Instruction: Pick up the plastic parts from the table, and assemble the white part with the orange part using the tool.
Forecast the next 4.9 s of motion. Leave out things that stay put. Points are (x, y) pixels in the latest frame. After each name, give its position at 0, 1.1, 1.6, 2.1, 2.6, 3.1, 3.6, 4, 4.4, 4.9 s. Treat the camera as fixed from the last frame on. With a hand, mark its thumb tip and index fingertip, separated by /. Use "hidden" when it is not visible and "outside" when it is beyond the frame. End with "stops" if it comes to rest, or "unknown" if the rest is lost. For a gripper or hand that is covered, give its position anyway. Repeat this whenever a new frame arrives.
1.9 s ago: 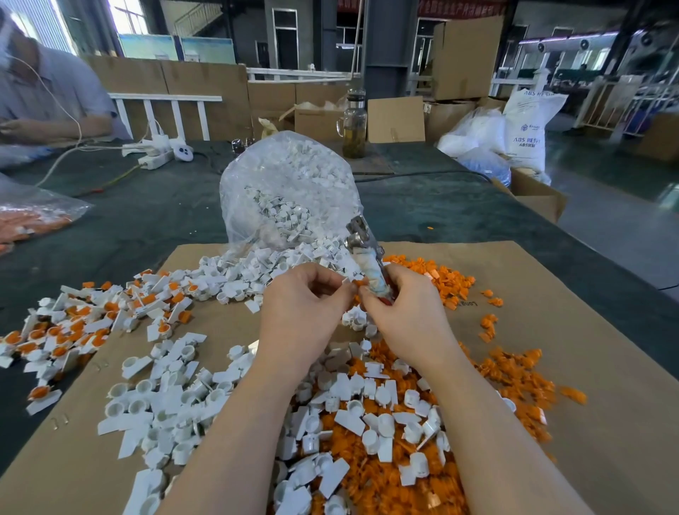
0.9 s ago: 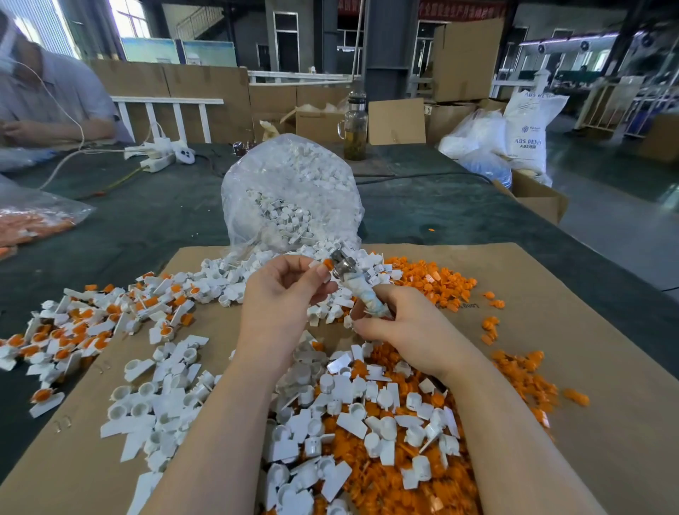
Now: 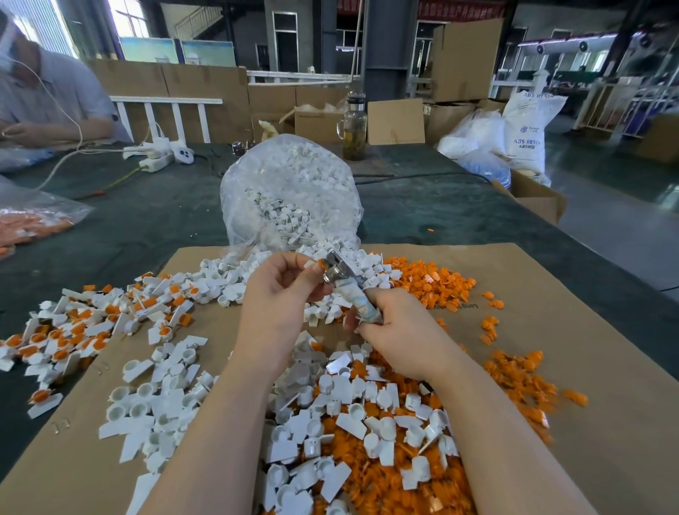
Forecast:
metal pliers with taped handle: (349, 287) (378, 269) (383, 267) (371, 267) (358, 271) (371, 265) (384, 256) stops
left hand: (317, 266)/(318, 269) (176, 265)/(187, 260) (332, 343)/(326, 336) (341, 299)/(341, 291) (344, 287)/(345, 277) (325, 324)/(326, 311) (338, 300)/(333, 281) (335, 294)/(339, 272) (347, 299)/(347, 274) (342, 274)/(343, 292)
right hand: (354, 323)/(348, 326) (375, 298)/(380, 305) (380, 296)/(384, 301) (364, 293)/(370, 298) (353, 298)/(356, 297) (363, 290)/(366, 286) (368, 282)/(373, 272) (367, 280)/(372, 272) stops

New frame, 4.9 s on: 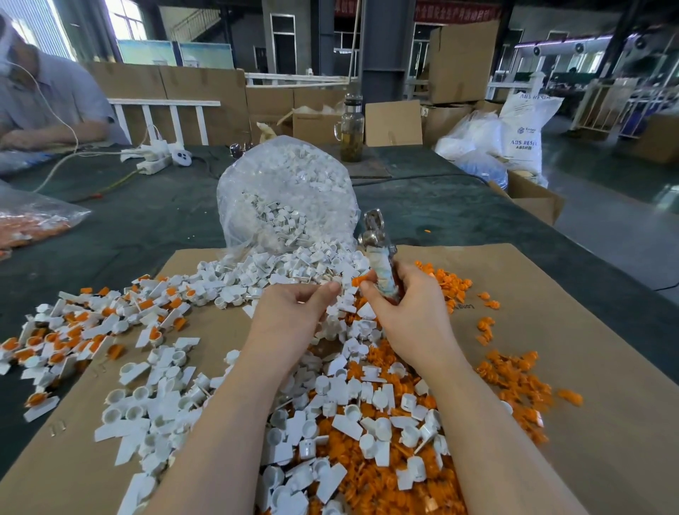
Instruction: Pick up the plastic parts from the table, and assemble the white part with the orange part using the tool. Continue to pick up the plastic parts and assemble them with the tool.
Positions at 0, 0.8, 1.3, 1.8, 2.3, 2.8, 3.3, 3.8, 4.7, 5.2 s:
metal pliers with taped handle: (378, 255) (374, 259) (374, 260) (362, 265) (352, 281) (350, 286) (346, 287) (359, 281) (369, 276) (369, 277)
white plastic part: (336, 281) (347, 288) (347, 286) (339, 284) (315, 267) (311, 260) (308, 264) (179, 288) hidden hidden
orange plastic part: (358, 280) (353, 282) (357, 283) (353, 286) (326, 265) (321, 261) (320, 264) (169, 287) hidden hidden
left hand: (338, 276)/(340, 293) (350, 291)/(343, 291) (355, 289)/(353, 292) (350, 278)/(339, 290) (322, 268)/(320, 270) (319, 264)/(318, 267) (316, 268)/(315, 269) (183, 291)/(186, 282) (370, 344)/(368, 341) (370, 340)/(362, 334)
right hand: (360, 279)/(367, 273) (357, 280)/(369, 283) (355, 284)/(368, 286) (353, 293)/(357, 288) (341, 318)/(347, 310) (344, 321)/(342, 320) (348, 321)/(347, 321) (357, 311)/(361, 310) (373, 304)/(381, 310) (372, 306)/(386, 310)

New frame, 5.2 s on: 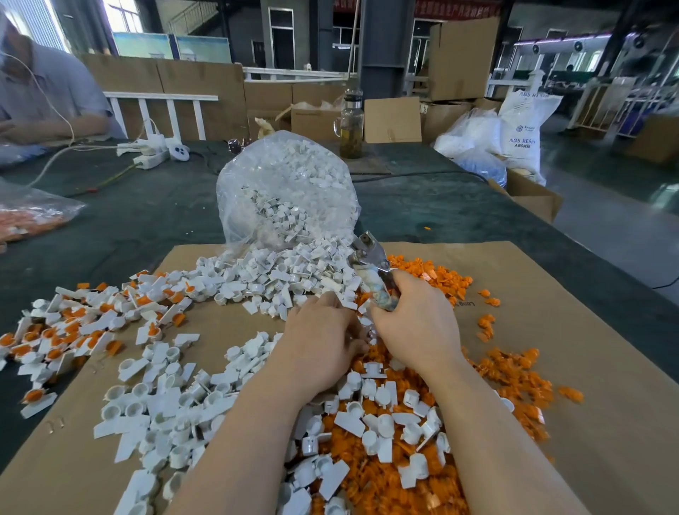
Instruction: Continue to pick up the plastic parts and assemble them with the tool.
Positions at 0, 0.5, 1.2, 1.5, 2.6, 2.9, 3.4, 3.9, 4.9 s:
white plastic part: hidden hidden hidden hidden hidden (333, 292) (334, 278) (346, 283) (344, 280)
left hand: (372, 336)/(364, 330) (330, 298)/(332, 294) (354, 321)/(349, 317) (341, 289)/(346, 292) (343, 317)/(337, 321) (336, 290)/(342, 290) (340, 285)/(333, 284) (351, 289)/(345, 289) (351, 280)/(346, 282)
right hand: (374, 302)/(388, 306) (377, 295)/(390, 301) (373, 293)/(378, 294) (354, 294)/(359, 285) (355, 292)/(366, 284) (355, 289)/(363, 281) (356, 283)/(366, 282) (355, 283)/(370, 286) (358, 287)/(361, 285)

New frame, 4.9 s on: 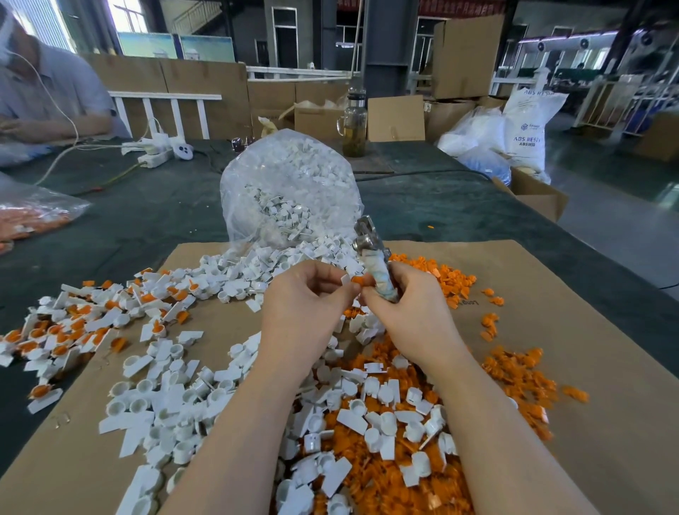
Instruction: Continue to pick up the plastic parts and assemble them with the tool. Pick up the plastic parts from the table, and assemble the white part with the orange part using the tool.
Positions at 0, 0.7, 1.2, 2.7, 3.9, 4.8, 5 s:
metal pliers with taped handle: (373, 258) (376, 259) (358, 280) (374, 270) (369, 275) (377, 262) (377, 264)
white plastic part: (346, 278) (328, 265) (318, 258) hidden (220, 307) stops
orange plastic part: (359, 280) (340, 267) (330, 259) hidden (217, 315) stops
left hand: (353, 278)/(348, 280) (337, 269)/(330, 266) (327, 264)/(326, 261) (226, 255)/(223, 255) (359, 323)/(357, 333) (347, 343)/(335, 328) (339, 342)/(333, 331)
right hand: (360, 286)/(363, 284) (358, 286)/(359, 280) (341, 315)/(355, 309) (370, 295)/(378, 304) (368, 301)/(378, 305) (358, 287)/(364, 280) (358, 286)/(365, 281)

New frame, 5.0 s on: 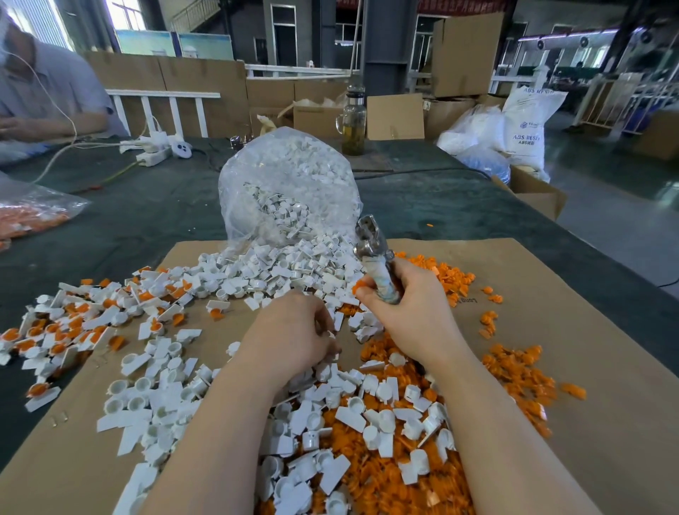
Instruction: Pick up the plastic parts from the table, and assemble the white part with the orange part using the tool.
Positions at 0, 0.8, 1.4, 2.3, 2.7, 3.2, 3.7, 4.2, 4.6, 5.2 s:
metal pliers with taped handle: (376, 261) (382, 253) (383, 251) (383, 253) (376, 254) (379, 257) (362, 279) (358, 279) (366, 270) (377, 266)
white plastic part: hidden (342, 282) (341, 276) (349, 275) (348, 274) (330, 264) (321, 256) (318, 254) (268, 264) hidden
orange plastic part: (359, 287) (358, 279) (356, 274) (360, 273) (359, 273) (342, 265) (334, 256) (330, 254) (262, 256) hidden
left hand: (338, 339)/(332, 329) (350, 279)/(331, 282) (348, 279)/(342, 280) (359, 282)/(351, 278) (361, 278)/(351, 276) (339, 264)/(331, 267) (332, 256)/(328, 257) (326, 258)/(325, 257) (263, 261)/(268, 261) (310, 283)/(302, 283)
right hand: (356, 284)/(363, 279) (360, 277)/(363, 271) (360, 273)/(367, 271) (361, 275)/(372, 276) (357, 277)/(367, 274) (360, 289)/(360, 279) (347, 315)/(348, 304) (354, 310)/(340, 313) (356, 296)/(354, 294) (366, 286)/(367, 290)

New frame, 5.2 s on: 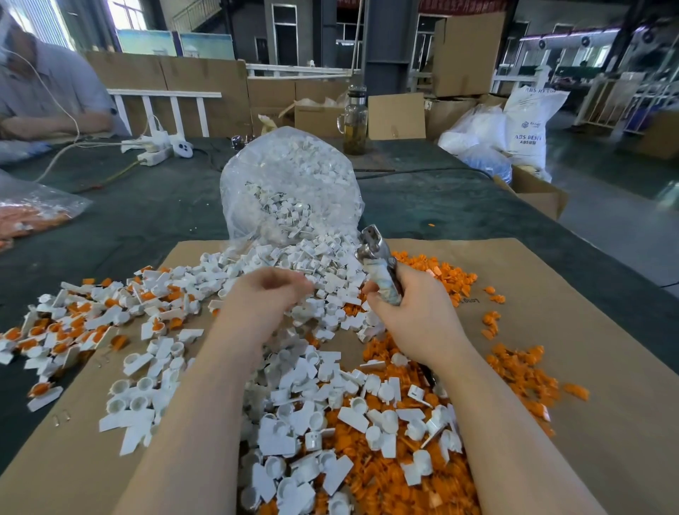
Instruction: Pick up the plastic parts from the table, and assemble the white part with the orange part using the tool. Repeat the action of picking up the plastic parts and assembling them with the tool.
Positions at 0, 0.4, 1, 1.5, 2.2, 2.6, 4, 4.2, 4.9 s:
orange plastic part: hidden hidden (348, 299) (355, 295) (361, 285) (354, 282) (359, 273) stops
left hand: (312, 284)/(303, 283) (320, 335)/(310, 332) (352, 310)/(340, 274) (349, 346)/(327, 335) (335, 293)/(337, 285) (342, 286)/(339, 280) (359, 285)/(356, 288) (357, 286)/(349, 288) (357, 272)/(347, 283)
right hand: (368, 286)/(369, 291) (363, 289)/(369, 295) (349, 293)/(352, 287) (357, 285)/(367, 286) (365, 277)/(369, 270) (359, 278)/(363, 273) (359, 275)/(370, 271) (356, 275)/(369, 282) (360, 282)/(368, 280)

